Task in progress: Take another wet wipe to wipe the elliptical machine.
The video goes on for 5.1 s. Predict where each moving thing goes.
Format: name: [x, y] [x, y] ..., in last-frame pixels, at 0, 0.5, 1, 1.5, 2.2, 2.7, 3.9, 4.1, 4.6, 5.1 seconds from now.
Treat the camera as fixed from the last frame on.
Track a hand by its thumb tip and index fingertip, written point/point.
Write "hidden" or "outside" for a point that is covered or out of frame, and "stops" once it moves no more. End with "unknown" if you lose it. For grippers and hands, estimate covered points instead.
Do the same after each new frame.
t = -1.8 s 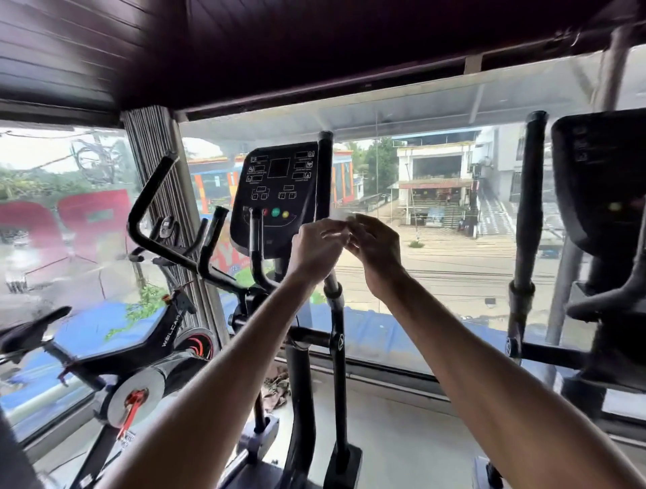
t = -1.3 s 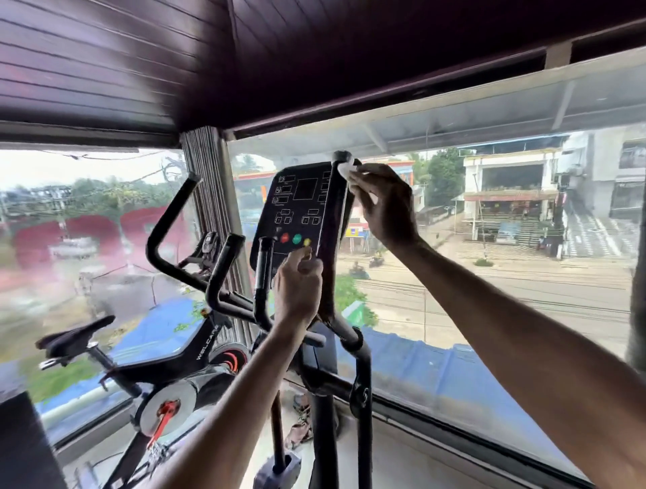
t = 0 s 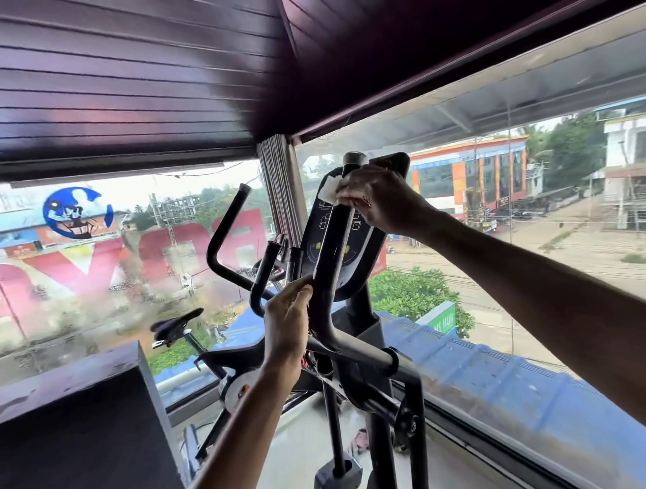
white wet wipe: [332, 190] [339, 187] [337, 200] [327, 222] [323, 227] [306, 292] [303, 319] [305, 350] [315, 356] [323, 309]
left hand: [308, 287]/[318, 274] [310, 287]/[319, 274] [307, 288]/[316, 276] [307, 285]/[319, 275] [306, 287]/[322, 297] [302, 306]/[321, 309] [291, 332]/[297, 305] [302, 362]/[304, 334] [314, 347]/[317, 343] [287, 318]/[297, 310]
right hand: [348, 205]/[340, 194] [364, 196]/[345, 185] [364, 213]/[343, 199] [351, 226]/[336, 216] [348, 236]/[330, 225] [330, 298]/[314, 284] [324, 336]/[314, 323] [327, 350]/[318, 341] [311, 371]/[321, 353] [321, 326]/[327, 314]

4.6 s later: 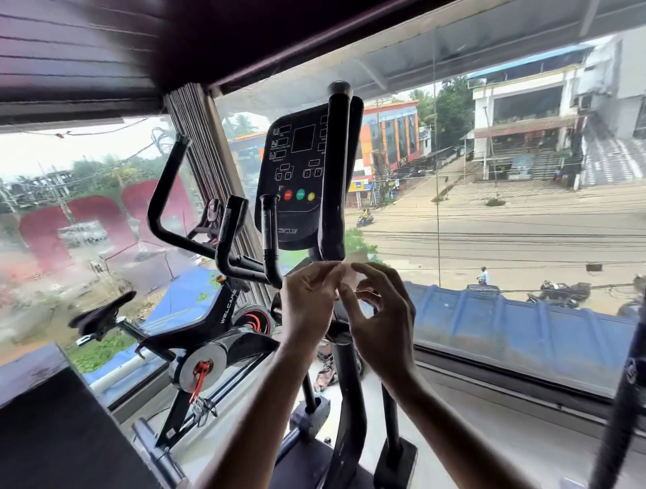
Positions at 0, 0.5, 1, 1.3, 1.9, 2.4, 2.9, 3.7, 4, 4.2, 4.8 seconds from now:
white wet wipe: [344, 274] [344, 231] [329, 225] [332, 235] [328, 239] [334, 279] [344, 283] [359, 292] [353, 282] [362, 293] [361, 289]
left hand: [339, 267]/[343, 263] [305, 248]/[313, 240] [304, 228]/[326, 244] [303, 226]/[326, 244] [299, 224]/[326, 244] [302, 229]/[326, 245] [307, 236]/[327, 249] [315, 246]/[331, 249] stops
right hand: [343, 287]/[351, 269] [345, 246]/[349, 235] [327, 241]/[340, 218] [333, 257]/[336, 242] [336, 255]/[335, 246] [339, 282]/[343, 275] [343, 283]/[348, 286] [365, 288]/[369, 288] [350, 288]/[351, 285] [365, 293]/[366, 292] [362, 290]/[367, 288]

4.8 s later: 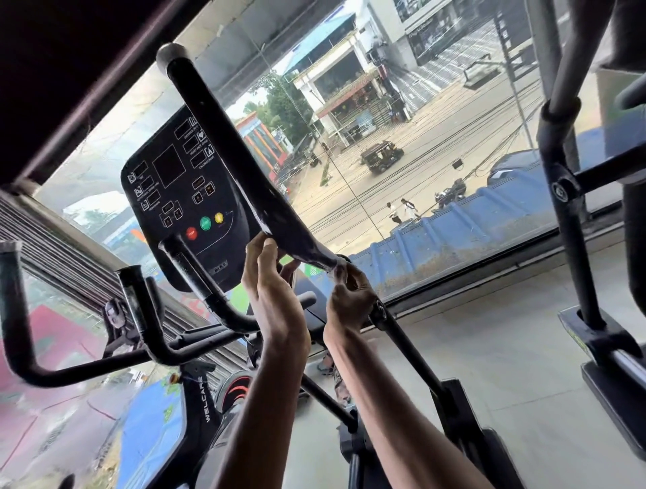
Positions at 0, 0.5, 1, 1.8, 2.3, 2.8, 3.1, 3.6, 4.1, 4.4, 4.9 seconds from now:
white wet wipe: [337, 267] [323, 255] [329, 256] [338, 258] [322, 250] [330, 246] [306, 233] [333, 249] [336, 251] [317, 242] [296, 215]
left hand: [271, 248]/[285, 232] [250, 237]/[283, 229] [259, 246]/[284, 232] [277, 236]/[292, 223] [286, 229]/[302, 222] [285, 231]/[301, 227] [278, 239]/[283, 237] [285, 232]/[296, 214] [278, 245]/[283, 224] [286, 232]/[287, 227] [286, 232]/[287, 225]
right hand: [339, 266]/[341, 262] [324, 259]/[325, 255] [335, 260]/[332, 254] [339, 254]/[337, 255] [334, 249]/[329, 245] [333, 245]/[329, 243] [318, 231]/[309, 232] [337, 251]/[331, 248] [342, 255]/[333, 252] [322, 241]/[317, 239] [298, 211]/[295, 208]

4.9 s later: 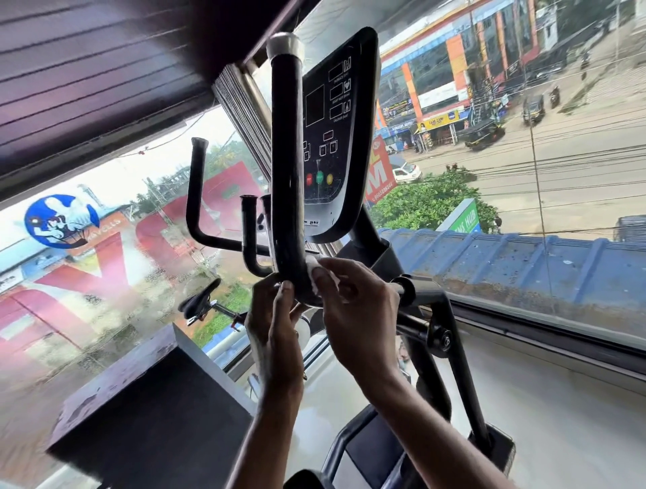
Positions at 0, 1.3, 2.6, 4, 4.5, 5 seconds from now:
white wet wipe: [313, 270] [309, 222] [306, 67] [280, 102] [261, 71] [268, 95]
left hand: [288, 287]/[298, 277] [275, 243]/[272, 216] [273, 188]/[276, 176] [264, 193]/[273, 181] [264, 198]/[272, 179] [260, 226]/[274, 220]
right hand: [318, 266]/[315, 263] [305, 228]/[310, 226] [302, 82]/[306, 90] [291, 91]/[283, 80] [266, 55]/[269, 66] [272, 77]/[275, 95]

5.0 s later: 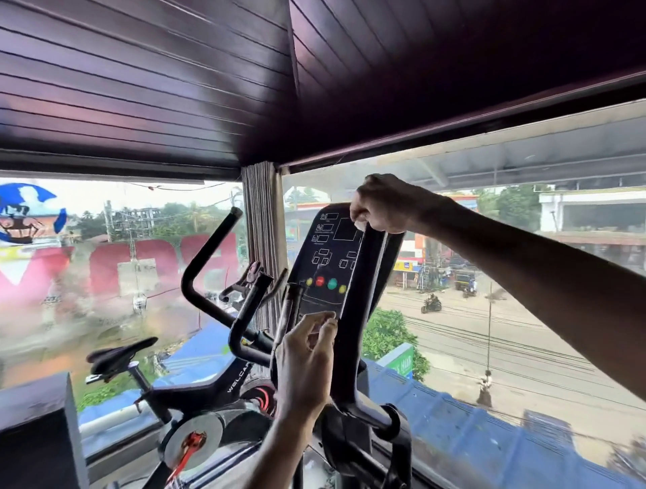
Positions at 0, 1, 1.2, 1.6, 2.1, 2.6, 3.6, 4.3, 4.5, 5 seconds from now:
white wet wipe: [360, 223] [342, 292] [343, 296] [324, 336] [306, 372] [279, 447] [238, 478] [245, 452] [250, 445] [251, 435]
left hand: [331, 318]/[342, 318] [319, 370]/[342, 366] [318, 372]/[341, 366] [313, 374]/[317, 346] [292, 381]/[294, 355] [260, 419]/[263, 438] [242, 439]/[247, 428] [246, 419]/[237, 423] [249, 408]/[238, 416] [246, 400]/[237, 409]
right hand: [369, 214]/[366, 226] [357, 286]/[353, 296] [363, 291]/[353, 303] [333, 335]/[328, 340] [312, 366]/[310, 355] [292, 435]/[293, 432] [234, 438]/[254, 432] [262, 455]/[283, 433] [272, 432]/[288, 437] [267, 448]/[291, 428]

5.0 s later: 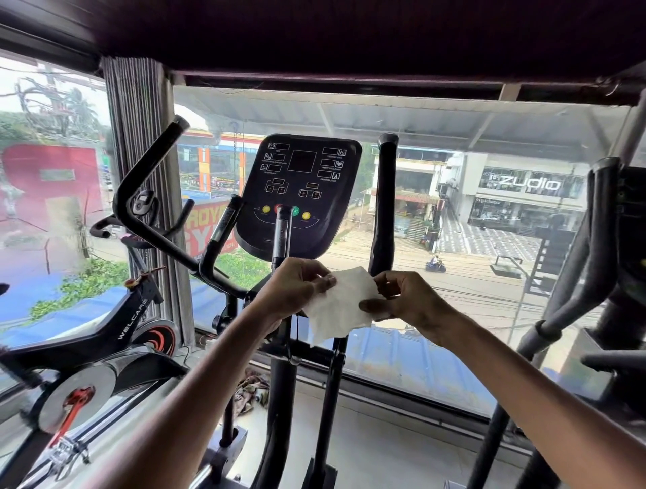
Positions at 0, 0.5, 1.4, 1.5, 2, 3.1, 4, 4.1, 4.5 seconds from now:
white wet wipe: [342, 303] [340, 324] [353, 299] [353, 297] [356, 277] [349, 239] [373, 173] [374, 184] [369, 222]
left hand: [335, 282]/[334, 287] [342, 299]/[338, 293] [336, 293]/[333, 270] [336, 283]/[338, 273] [337, 268]/[337, 269] [336, 233]/[334, 236] [365, 253]/[372, 259] [364, 254]/[375, 267] [361, 272]/[374, 266]
right hand: [362, 307]/[365, 296] [356, 292]/[352, 304] [367, 292]/[368, 280] [367, 284]/[369, 282] [368, 258]/[378, 258] [359, 229]/[374, 226] [378, 184]/[377, 180] [376, 185]/[376, 187] [369, 225]/[379, 232]

